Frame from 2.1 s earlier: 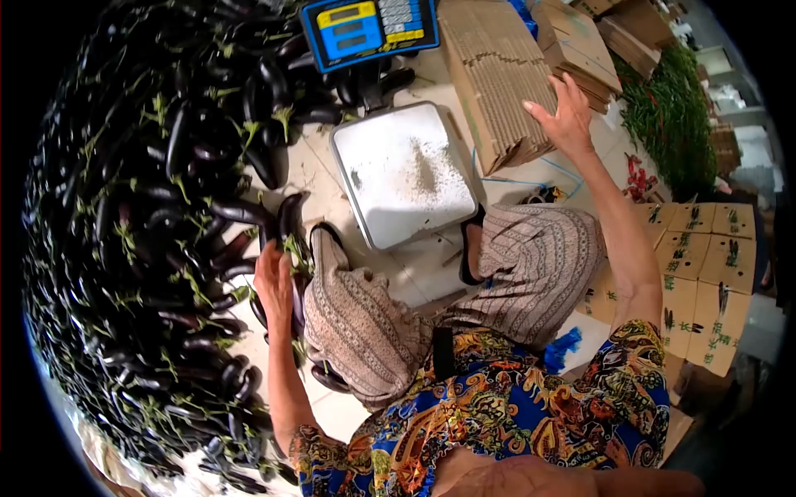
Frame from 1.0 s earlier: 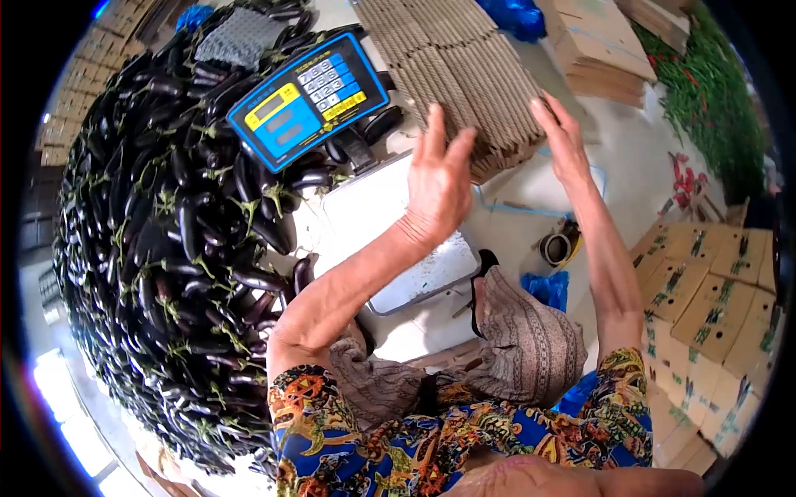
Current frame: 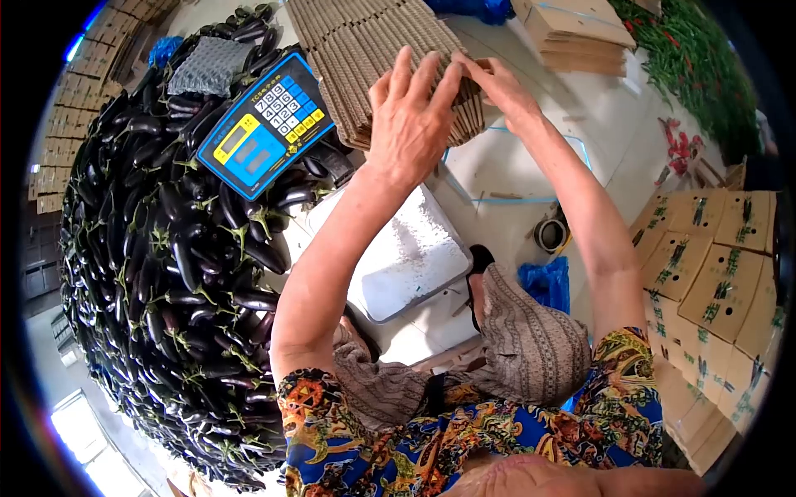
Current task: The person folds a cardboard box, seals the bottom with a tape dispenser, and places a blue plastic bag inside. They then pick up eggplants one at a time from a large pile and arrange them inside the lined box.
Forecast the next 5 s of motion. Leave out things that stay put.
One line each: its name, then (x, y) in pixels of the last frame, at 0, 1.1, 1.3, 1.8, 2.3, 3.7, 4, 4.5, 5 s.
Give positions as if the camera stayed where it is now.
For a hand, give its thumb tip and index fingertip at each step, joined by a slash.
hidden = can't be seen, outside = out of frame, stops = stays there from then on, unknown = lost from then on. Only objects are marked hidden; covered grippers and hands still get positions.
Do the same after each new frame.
bundle of flattened cardboard boxes: (379, 65) (376, 55) (376, 54) (376, 57) (375, 58) (369, 51) (374, 45) (365, 41) (379, 73)
left hand: (443, 111)/(462, 63) (456, 82)/(474, 44) (457, 81)/(467, 34) (452, 81)/(453, 59) (462, 82)/(460, 55) (484, 81)/(485, 72) (465, 38)/(471, 31) (457, 44)/(461, 40) (506, 191)/(508, 183)
right hand: (461, 58)/(470, 67) (474, 95)/(477, 68) (461, 87)/(476, 51) (475, 52)/(463, 51) (484, 56)/(481, 51) (477, 88)/(474, 66) (493, 74)/(484, 50) (493, 49)/(471, 23) (481, 27)/(459, 3)

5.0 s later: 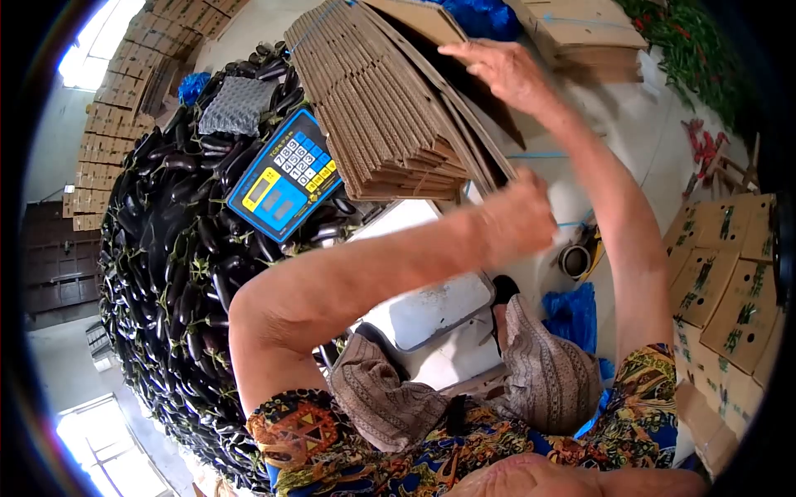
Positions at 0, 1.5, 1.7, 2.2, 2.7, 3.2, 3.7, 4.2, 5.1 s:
cardboard box with green print: (466, 118) (544, 229) (559, 223) (568, 207) (555, 200) (567, 198) (581, 188) (614, 232) (466, 436)
flat cardboard box with green print: (450, 130) (522, 243) (522, 245) (522, 251) (521, 212) (501, 230) outside (283, 86) hidden
left hand: (508, 234)/(510, 227) (541, 239)/(503, 202) (533, 235)/(506, 206) (537, 242)/(495, 200) (553, 216)/(517, 190) (525, 252)/(502, 216) (238, 365)/(227, 298) (204, 142)/(218, 127) (219, 303)/(227, 266)
right hand: (472, 66)/(444, 46) (552, 262)/(549, 231) (570, 248)/(575, 231) (596, 227)/(603, 211) (566, 238)/(577, 222) (622, 242)/(622, 226) (647, 248)/(650, 235) (689, 328)/(685, 303) outside

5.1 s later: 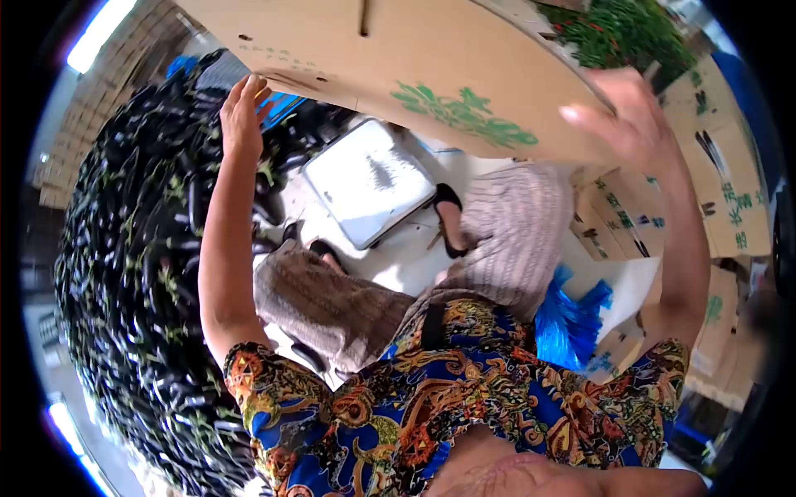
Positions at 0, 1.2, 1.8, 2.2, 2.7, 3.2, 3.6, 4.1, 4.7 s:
cardboard box with green print: (417, 75) (339, 164) (364, 172) (365, 167) (364, 177) (356, 179) (358, 181) (360, 180) (362, 172)
left hand: (251, 77)/(256, 76) (242, 182)/(246, 146) (308, 175)/(317, 177) (271, 150)/(265, 137) (282, 149)/(277, 146) (291, 135)/(296, 125) (287, 142)/(291, 139) (286, 140)/(286, 141) (276, 146)/(276, 143)
right hand: (573, 113)/(569, 96) (421, 98)/(437, 106) (354, 177)/(316, 162) (348, 175)/(320, 164) (390, 144)/(388, 113) (387, 171)/(374, 148) (387, 147)/(393, 114) (385, 138)/(386, 114) (533, 159)/(535, 164)

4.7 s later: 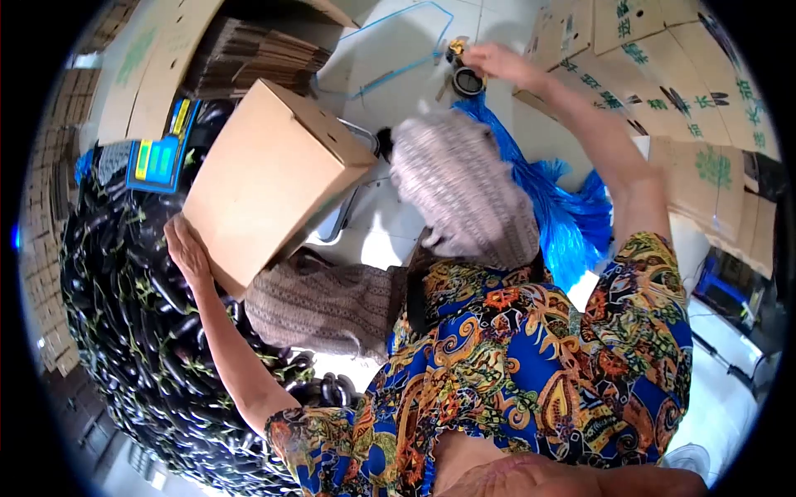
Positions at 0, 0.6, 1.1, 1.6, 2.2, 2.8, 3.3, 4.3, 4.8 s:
cardboard box with green print: (276, 180) (292, 211) (277, 215) (279, 196) (269, 195) (240, 252) (244, 257) (294, 191) (283, 200)
yellow tape dispenser: (464, 71) (491, 85) (448, 35) outside (197, 175) (225, 191) (214, 213) (237, 198) (237, 191)
left hand: (181, 221)/(181, 214) (171, 233)/(179, 228) (172, 234)/(179, 227) (183, 219)/(187, 212) (182, 215)/(186, 209) (151, 277)/(186, 256) (169, 264)/(179, 259) (238, 233)/(245, 235) (213, 227)/(224, 207)
right hand: (463, 62)/(468, 66) (493, 90)/(504, 79) (444, 38)/(445, 41) outside (215, 233)/(180, 188) (242, 230)/(193, 196) (234, 248)/(187, 213) (247, 228)/(202, 199) (248, 222)/(205, 196)

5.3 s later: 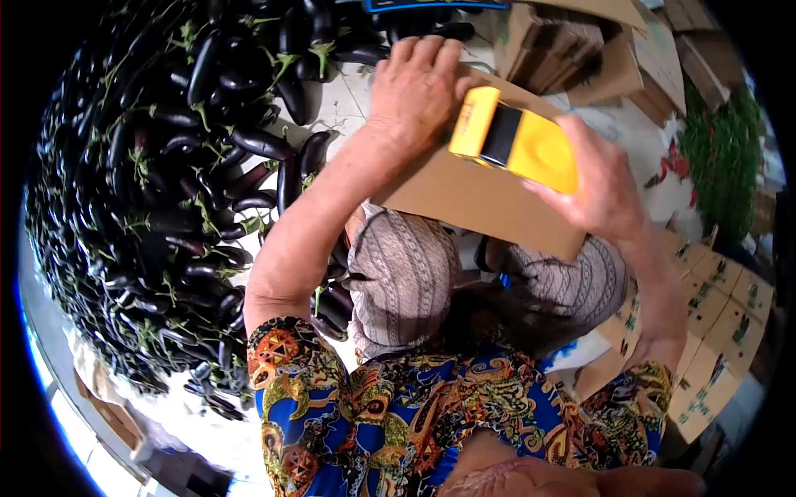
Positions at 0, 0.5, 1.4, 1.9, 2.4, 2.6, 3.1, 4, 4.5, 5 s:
cardboard box with green print: (479, 174) (508, 161) (530, 162) (537, 163) (547, 164) (555, 166) (567, 162) (536, 172) (572, 247) (484, 187)
yellow tape dispenser: (512, 140) (590, 191) (559, 203) (575, 217) (573, 188) (536, 177) (561, 173) (553, 172) stops
left hand: (470, 81)/(456, 43) (444, 73)/(431, 44) (443, 64)/(431, 41) (443, 64)/(431, 41) (442, 65)/(434, 42) (446, 65)/(441, 43) (462, 67)/(446, 44) (298, 68)/(308, 74) (455, 110)/(410, 84) (408, 131)/(407, 119)
right hand: (533, 181)/(554, 126) (605, 221)/(627, 184) (567, 218)/(582, 200) (580, 232)/(597, 213) (571, 194)/(573, 182) (552, 189)/(557, 179) (565, 171)/(568, 168) (559, 140)/(541, 128) (474, 265)/(466, 258) (522, 114)/(520, 121)

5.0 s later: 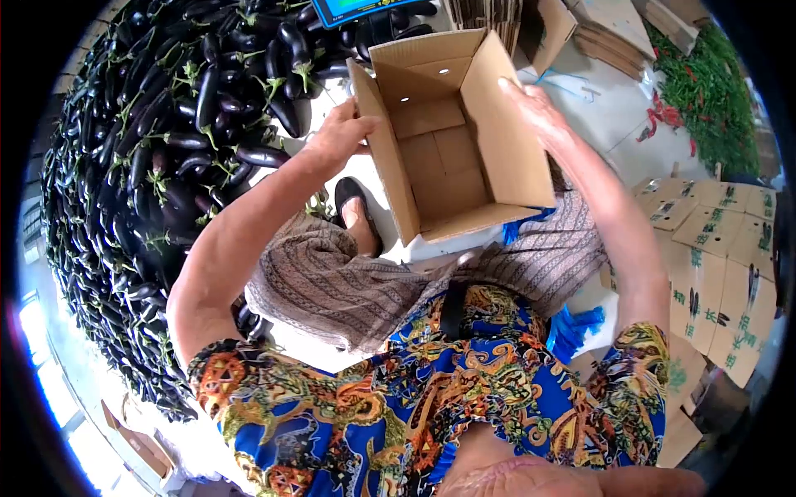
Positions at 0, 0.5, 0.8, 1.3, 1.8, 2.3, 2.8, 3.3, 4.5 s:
cardboard box with green print: (448, 139) (445, 144) (490, 134) (570, 181) stops
blue plastic bag: hidden hidden hidden hidden (550, 264) (577, 270) (610, 207) (421, 84) (503, 131)
left hand: (381, 116)/(382, 108) (373, 139)/(384, 147) (376, 144)/(390, 157) (297, 132)/(301, 132) (376, 102)/(374, 98) (561, 235)/(565, 216) (622, 164)/(620, 152) outside (481, 125)/(453, 109)
right hand: (497, 84)/(502, 97) (497, 117)/(489, 117) (520, 128)/(522, 126) (578, 236)/(581, 240) (560, 251)/(558, 251) (598, 255)/(595, 254) (597, 271)/(605, 242) (514, 97)/(506, 81) (536, 106)/(516, 91)

